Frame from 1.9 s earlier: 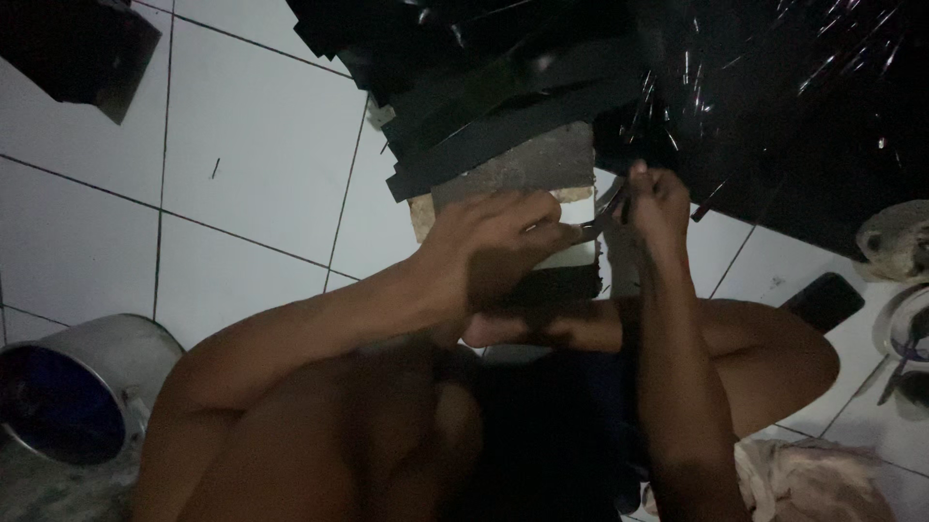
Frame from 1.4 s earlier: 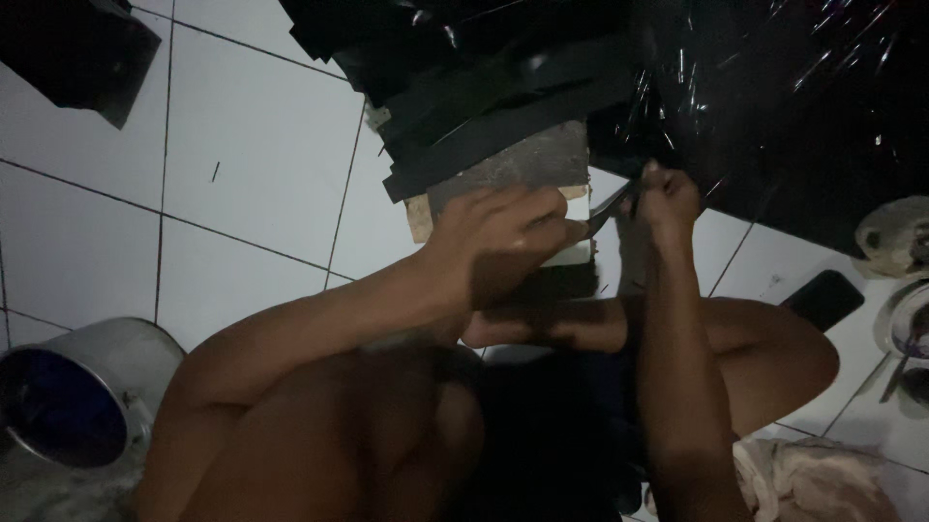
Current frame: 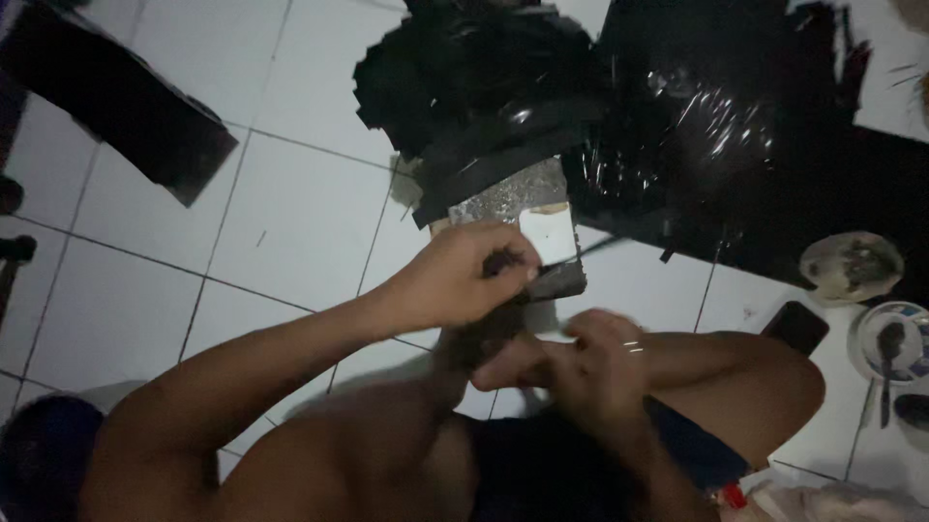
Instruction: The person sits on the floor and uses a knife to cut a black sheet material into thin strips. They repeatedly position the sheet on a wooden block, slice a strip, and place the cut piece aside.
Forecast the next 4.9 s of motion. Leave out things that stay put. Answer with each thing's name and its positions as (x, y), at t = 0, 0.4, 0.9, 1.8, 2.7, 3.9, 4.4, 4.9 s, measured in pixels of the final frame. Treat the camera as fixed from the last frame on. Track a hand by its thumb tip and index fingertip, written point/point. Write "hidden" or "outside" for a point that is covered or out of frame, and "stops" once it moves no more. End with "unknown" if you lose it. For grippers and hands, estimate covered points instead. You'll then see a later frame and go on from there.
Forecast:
black sheet strip: (578, 255) (580, 327) (638, 330) (436, 237) (431, 253) (464, 262) (513, 263) (526, 266)
left hand: (530, 278)/(532, 268) (510, 315)/(530, 305) (498, 327)/(523, 288) (507, 253)/(511, 238) (501, 276)/(514, 261) (498, 271)/(522, 253) (508, 266)/(528, 252) (520, 268)/(530, 254)
right hand: (547, 347)/(552, 337) (634, 344)/(642, 330) (713, 358)/(716, 337) (536, 238)/(536, 229) (546, 270)/(535, 255) (558, 235)/(551, 251) (564, 228)/(558, 247) (563, 231)/(558, 249)

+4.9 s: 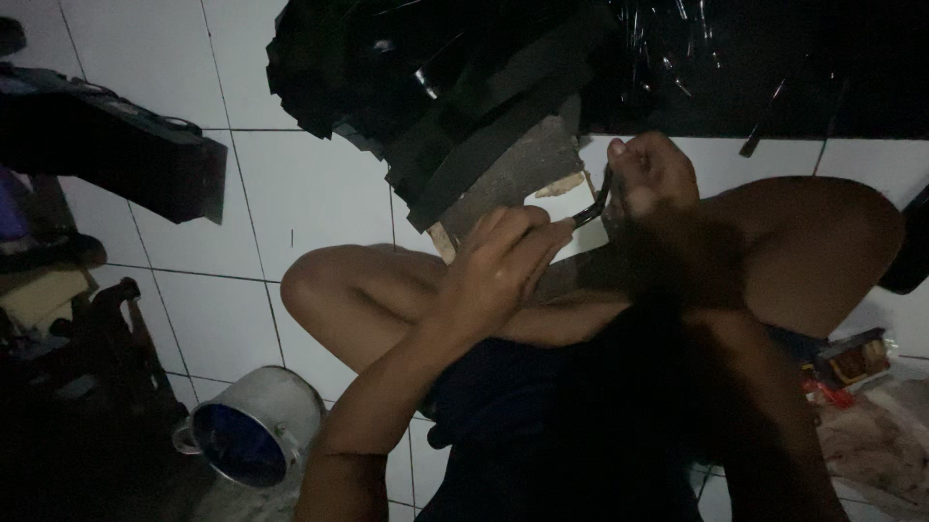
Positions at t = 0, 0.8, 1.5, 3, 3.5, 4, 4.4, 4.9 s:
black sheet strip: (578, 219) (590, 212) (602, 197) (641, 183) (619, 288) (640, 251) (594, 220) hidden
left hand: (564, 242)/(571, 226) (569, 242)/(573, 224) (580, 240)/(588, 218) (588, 225)/(593, 205) (617, 215)/(625, 176) (634, 247)/(635, 219) (547, 171)/(562, 149) (506, 180)/(487, 129)
right hand: (621, 146)/(621, 167) (619, 129)/(618, 146) (622, 115)/(625, 131) outside (628, 401)/(622, 382) (627, 311)/(634, 291) (612, 281)/(606, 273) (640, 101)/(689, 53)

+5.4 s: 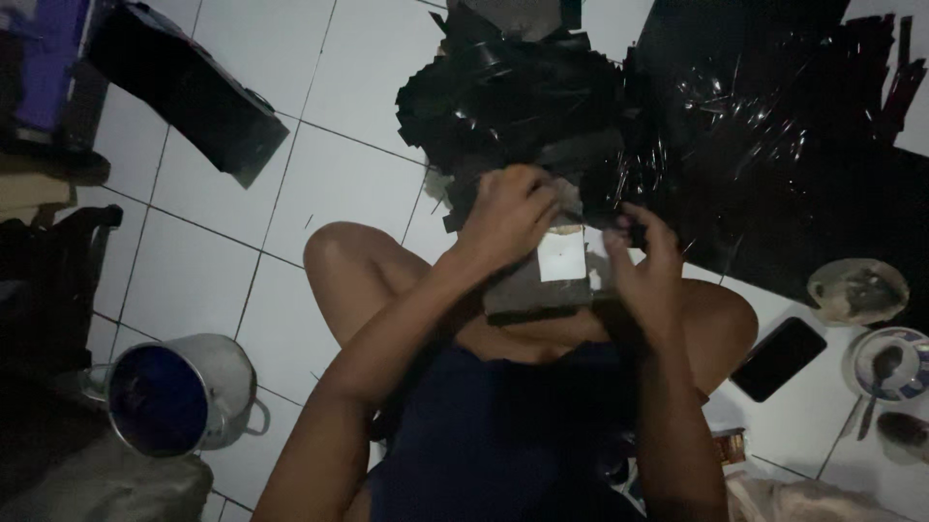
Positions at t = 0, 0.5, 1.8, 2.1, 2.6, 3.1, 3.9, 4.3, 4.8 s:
black sheet strip: (581, 212) (552, 264) (545, 263) (532, 266) (569, 262) (578, 262) (581, 267) (585, 267) (587, 259)
left hand: (555, 211)/(559, 192) (536, 274)/(542, 256) (554, 277)/(568, 261) (564, 273)/(579, 252) (554, 274)/(569, 262) (557, 271)/(575, 256) (572, 272)/(581, 259) (578, 273)/(587, 260) (580, 277)/(595, 260)
right hand: (609, 232)/(626, 205) (573, 265)/(578, 252) (606, 269)/(591, 244) (593, 246)/(597, 250) (604, 242)/(601, 256) (608, 232)/(601, 246) stops

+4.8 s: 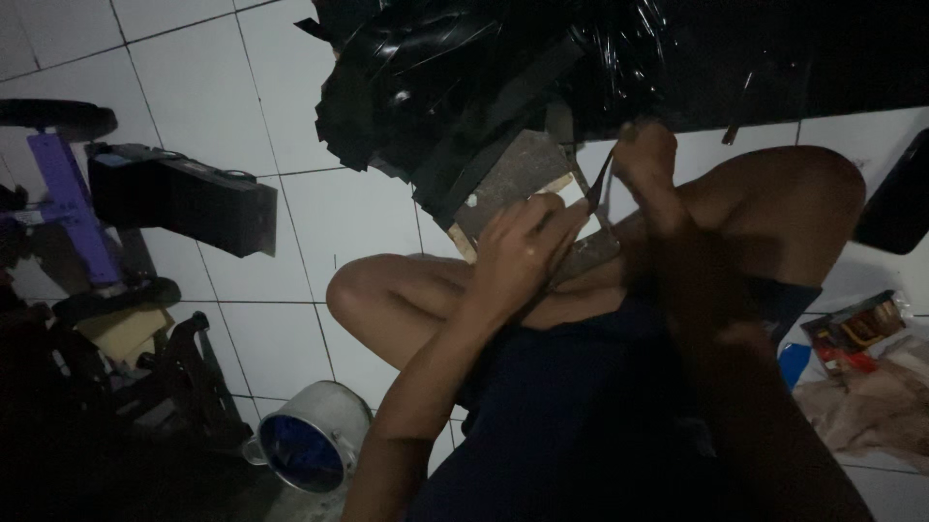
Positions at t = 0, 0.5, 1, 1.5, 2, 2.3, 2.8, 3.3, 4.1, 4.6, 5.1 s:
black sheet strip: (599, 181) (624, 168) (601, 263) (510, 237) (473, 252) (473, 253) (478, 250) (498, 260) (554, 229) (572, 220) (584, 212)
left hand: (577, 226)/(585, 204) (587, 227)/(597, 202) (581, 227)/(614, 209) (488, 257)/(494, 230) (543, 243)/(544, 216) (544, 244)/(546, 229) (543, 250)/(550, 236) (563, 248)/(567, 230) (544, 249)/(553, 233) (549, 247)/(556, 228) (550, 244)/(560, 228)
right hand: (626, 128)/(621, 144) (811, 45)/(811, 48) (572, 364)/(580, 344) (583, 228)/(579, 196) (567, 231)/(562, 214) (580, 228)/(565, 215) (604, 240)/(576, 227) (592, 203)/(592, 211) (588, 180)/(592, 198) (595, 163)/(602, 179) (603, 149)/(611, 161)

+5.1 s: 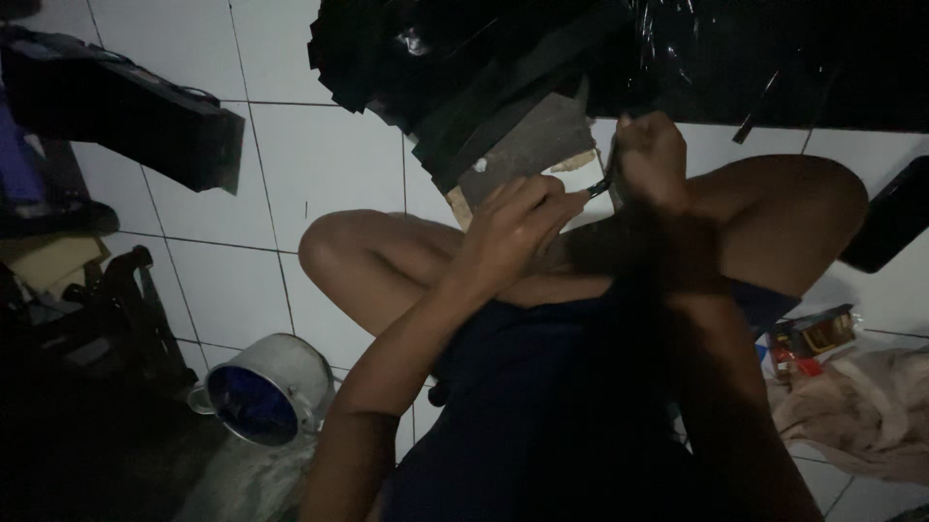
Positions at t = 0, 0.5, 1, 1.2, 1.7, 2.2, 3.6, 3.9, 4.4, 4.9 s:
black sheet strip: (601, 186) (606, 180) (610, 168) (612, 163) (638, 144) hidden hidden hidden hidden hidden
black sheet strip: hidden hidden hidden hidden hidden hidden (597, 135) (561, 184) (528, 127) (540, 167)
left hand: (570, 213)/(585, 196) (572, 213)/(589, 193) (583, 210)/(593, 192) (580, 210)/(605, 186) (577, 215)/(606, 183) (585, 204)/(601, 182) (510, 107)/(507, 89) (517, 177)/(524, 159) (434, 84)/(429, 56) outside
right hand: (624, 122)/(628, 138) (626, 114)/(627, 129) (637, 113)/(632, 127) (641, 114)/(636, 127) (797, 82)/(778, 91) outside (682, 141)/(683, 130) (626, 151)/(629, 107) (600, 135)/(611, 115) (611, 224)/(615, 206)

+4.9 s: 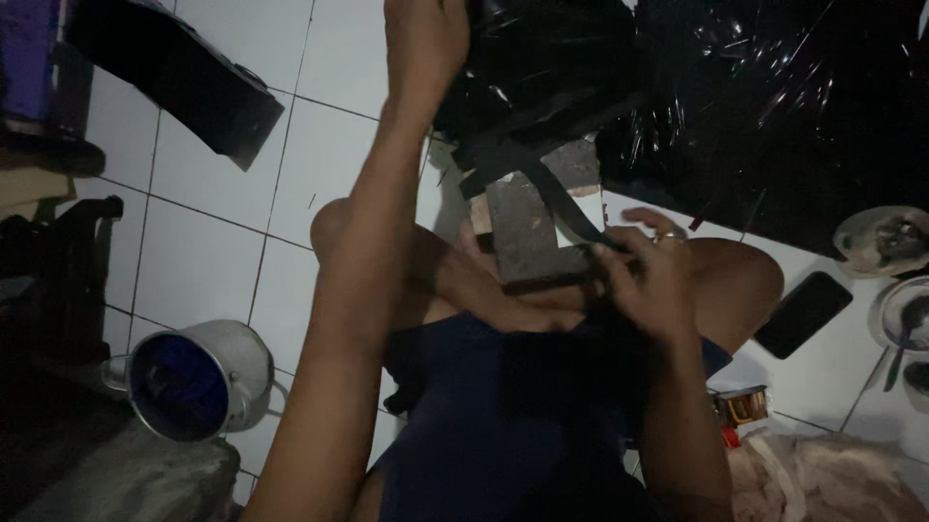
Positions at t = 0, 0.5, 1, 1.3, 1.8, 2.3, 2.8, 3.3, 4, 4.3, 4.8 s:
black sheet strip: (552, 193) (563, 232) (519, 220) (521, 222) (521, 226) (531, 238) (584, 227) (592, 228) (598, 229) (601, 224) (607, 211)
left hand: outside (551, 238)/(562, 217) (572, 231)/(576, 207) (570, 234)/(575, 216) (565, 237)/(575, 228) (585, 238)/(598, 221) (566, 237)/(583, 225) (574, 236)/(590, 222) (585, 235)/(601, 222) (590, 233)/(606, 218) (602, 234)/(621, 214)
right hand: (602, 249)/(606, 237) (609, 243)/(610, 225) (577, 223)/(585, 206) (597, 232)/(590, 211) (614, 242)/(590, 220) (610, 210)/(608, 216) (621, 196)/(615, 210) (621, 193)/(617, 207) (620, 188)/(615, 203) (618, 189)/(612, 210) (625, 193)/(625, 201)

